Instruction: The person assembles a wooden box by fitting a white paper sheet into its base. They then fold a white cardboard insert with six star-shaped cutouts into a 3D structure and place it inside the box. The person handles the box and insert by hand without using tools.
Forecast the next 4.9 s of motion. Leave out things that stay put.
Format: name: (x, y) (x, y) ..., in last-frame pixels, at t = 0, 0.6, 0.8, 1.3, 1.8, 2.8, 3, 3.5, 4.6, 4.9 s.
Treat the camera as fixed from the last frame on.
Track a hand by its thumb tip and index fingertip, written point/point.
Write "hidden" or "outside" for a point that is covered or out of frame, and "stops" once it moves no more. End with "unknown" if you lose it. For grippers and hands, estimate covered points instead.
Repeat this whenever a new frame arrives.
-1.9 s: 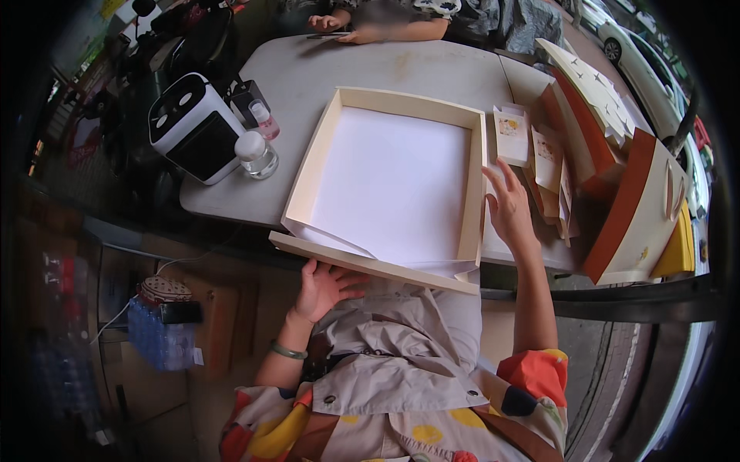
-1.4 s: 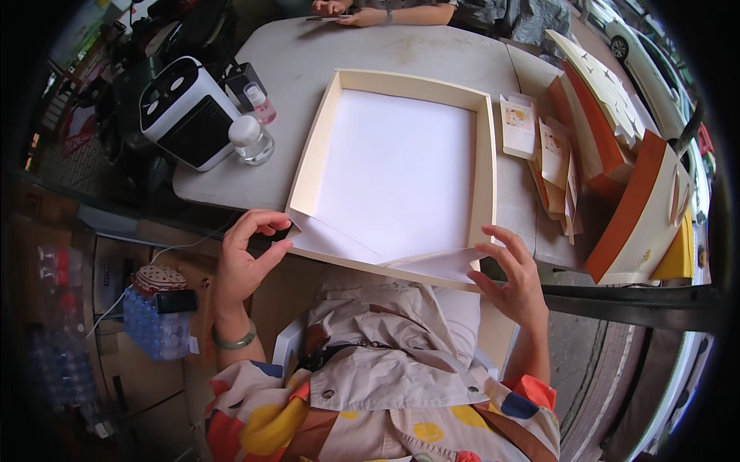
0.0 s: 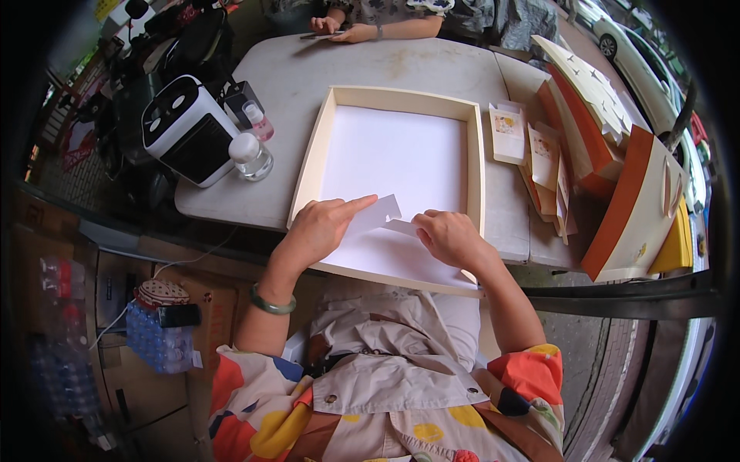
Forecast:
left hand: (349, 216)/(373, 194) (357, 223)/(380, 199) (355, 225)/(378, 202) (355, 230)/(379, 209) (358, 231)/(361, 214) (304, 198)/(305, 184) (305, 197)/(305, 176) (303, 208)/(312, 194) (303, 208)/(310, 195) (309, 211)/(316, 204)
right hand: (423, 230)/(423, 229) (419, 224)/(423, 225) (419, 223)/(422, 223) (420, 225)/(419, 222) (421, 225)/(420, 223) (479, 215)/(480, 202) (476, 219)/(482, 201) (484, 222)/(481, 206) (484, 220)/(480, 204) (491, 223)/(486, 208)

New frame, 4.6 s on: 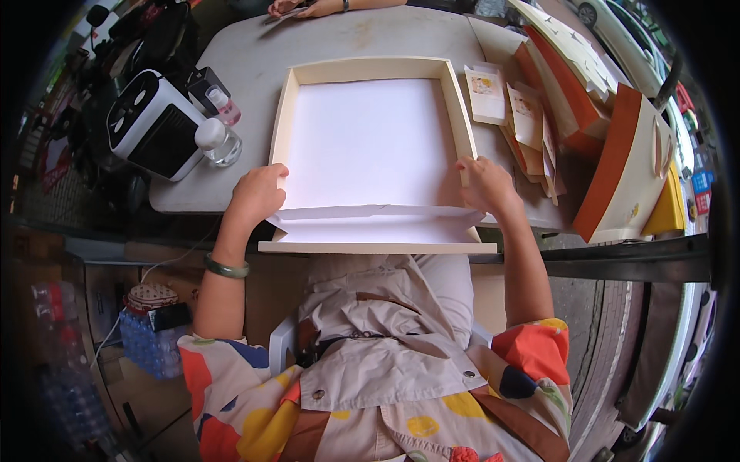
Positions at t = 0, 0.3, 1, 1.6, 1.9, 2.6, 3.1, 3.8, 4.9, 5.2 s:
cream box tray with white base: (373, 156) (376, 161) (370, 160) (375, 153) (376, 156) (374, 146) (376, 144) (376, 141) (378, 135) (381, 136)
left hand: (276, 189)/(282, 175) (281, 191)/(289, 183) (277, 205)/(289, 195) (270, 216)/(281, 209) (277, 220)/(287, 209) (279, 218)/(285, 211) (283, 212)/(288, 203) (281, 218)/(288, 199) (291, 220)/(291, 209) (289, 219)/(292, 205)
right hand: (467, 185)/(461, 168) (475, 187)/(468, 171) (485, 219)/(466, 189) (480, 226)/(472, 204) (479, 228)/(477, 206) (485, 218)/(477, 210) (480, 225)/(469, 216) (476, 225)/(472, 210) (476, 217)/(470, 200) (472, 220)/(468, 199)

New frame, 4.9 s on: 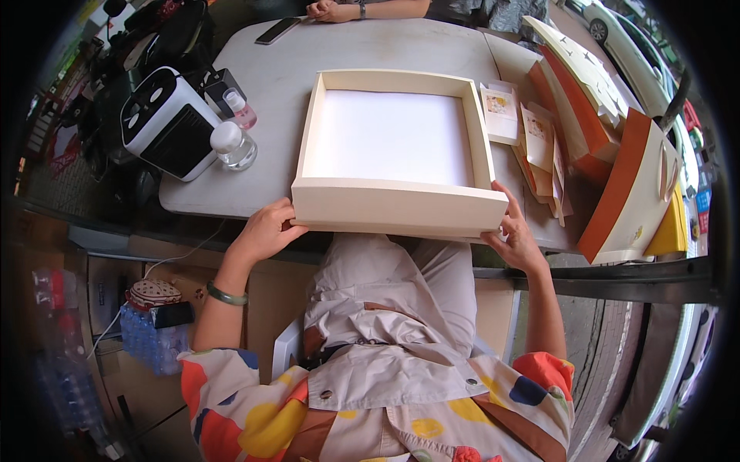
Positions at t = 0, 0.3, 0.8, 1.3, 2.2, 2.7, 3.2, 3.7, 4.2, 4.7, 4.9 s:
left hand: (304, 229)/(305, 217) (303, 228)/(306, 214) (312, 233)/(311, 212) (311, 228)/(307, 209) (318, 220)/(311, 204) (319, 215)/(314, 205) (316, 212)/(296, 180) (318, 208)/(325, 185) (350, 195)/(358, 188) (301, 189)/(291, 181) (291, 188)/(293, 182)
right hand: (485, 235)/(480, 219) (481, 237)/(478, 217) (480, 242)/(476, 217) (480, 236)/(478, 217) (477, 227)/(475, 215) (480, 216)/(486, 194) (478, 216)/(498, 181) (482, 216)/(471, 196) (450, 204)/(448, 194) stops

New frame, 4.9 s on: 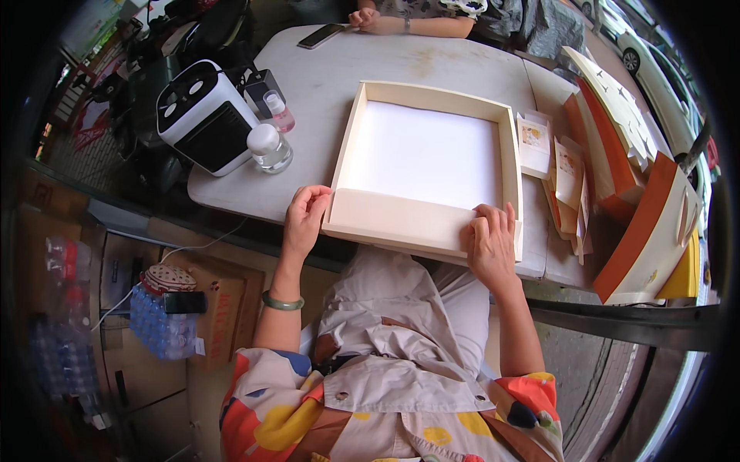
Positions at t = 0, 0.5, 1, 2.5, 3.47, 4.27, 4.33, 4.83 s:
left hand: (323, 197)/(326, 192) (276, 189)/(276, 204) (313, 205)/(301, 180) (398, 248)/(396, 215) (392, 245)/(394, 235) (373, 246)/(369, 228) (371, 246)/(367, 228) (369, 241)/(365, 225)
right hand: (473, 230)/(476, 227) (475, 230)/(477, 227) (475, 231)/(477, 227) (449, 258)/(462, 224) (451, 257)/(460, 240) (450, 258)/(460, 248) (451, 257)/(461, 248) (487, 260)/(492, 251)

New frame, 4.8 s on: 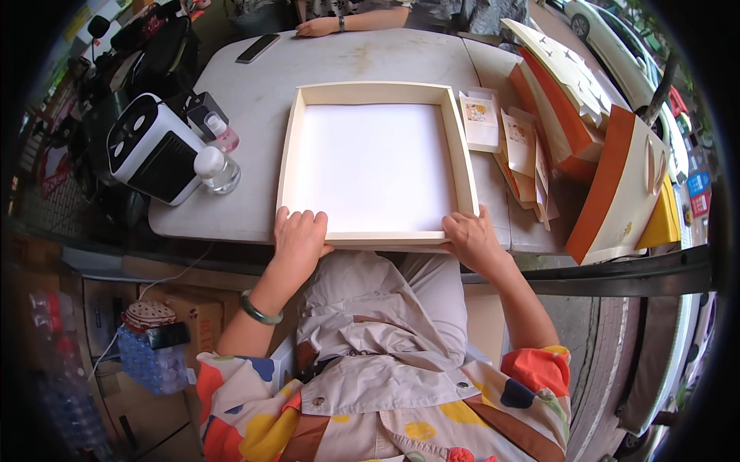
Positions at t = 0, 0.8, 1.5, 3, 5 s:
left hand: (325, 245)/(318, 229) (311, 247)/(306, 234) (313, 249)/(309, 230) (372, 244)/(366, 234) (337, 249)/(321, 236)
right hand: (448, 243)/(451, 233) (446, 243)/(448, 234) (444, 245)/(448, 234) (385, 234)/(386, 228) (419, 243)/(424, 235)

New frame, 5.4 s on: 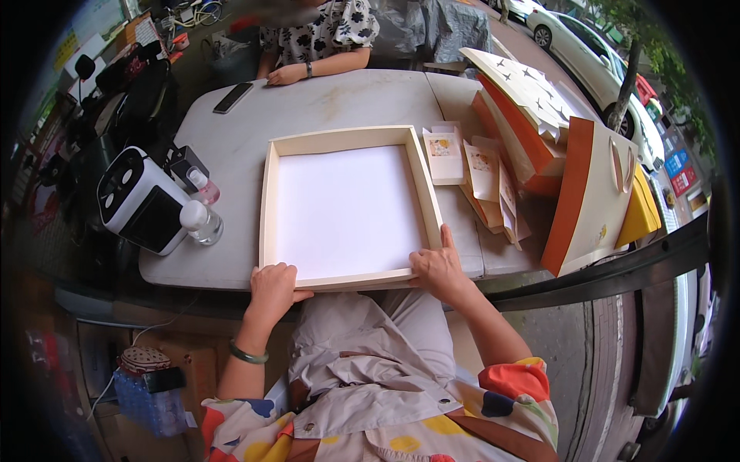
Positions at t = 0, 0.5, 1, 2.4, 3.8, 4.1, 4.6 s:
cream box tray with white base: (349, 208) (349, 207) (344, 182) (345, 183) (333, 221) stops
left hand: (307, 293)/(289, 282) (301, 292)/(287, 281) (292, 265)/(279, 254) (269, 235)/(258, 222) (247, 230)/(243, 220) (259, 229)/(240, 208) (274, 270)/(255, 242)
right hand: (414, 279)/(422, 268) (413, 275)/(416, 269) (410, 244)/(411, 244) (432, 213)/(430, 191) (408, 221)/(419, 192) (409, 216)/(427, 187) (515, 126)/(516, 109)

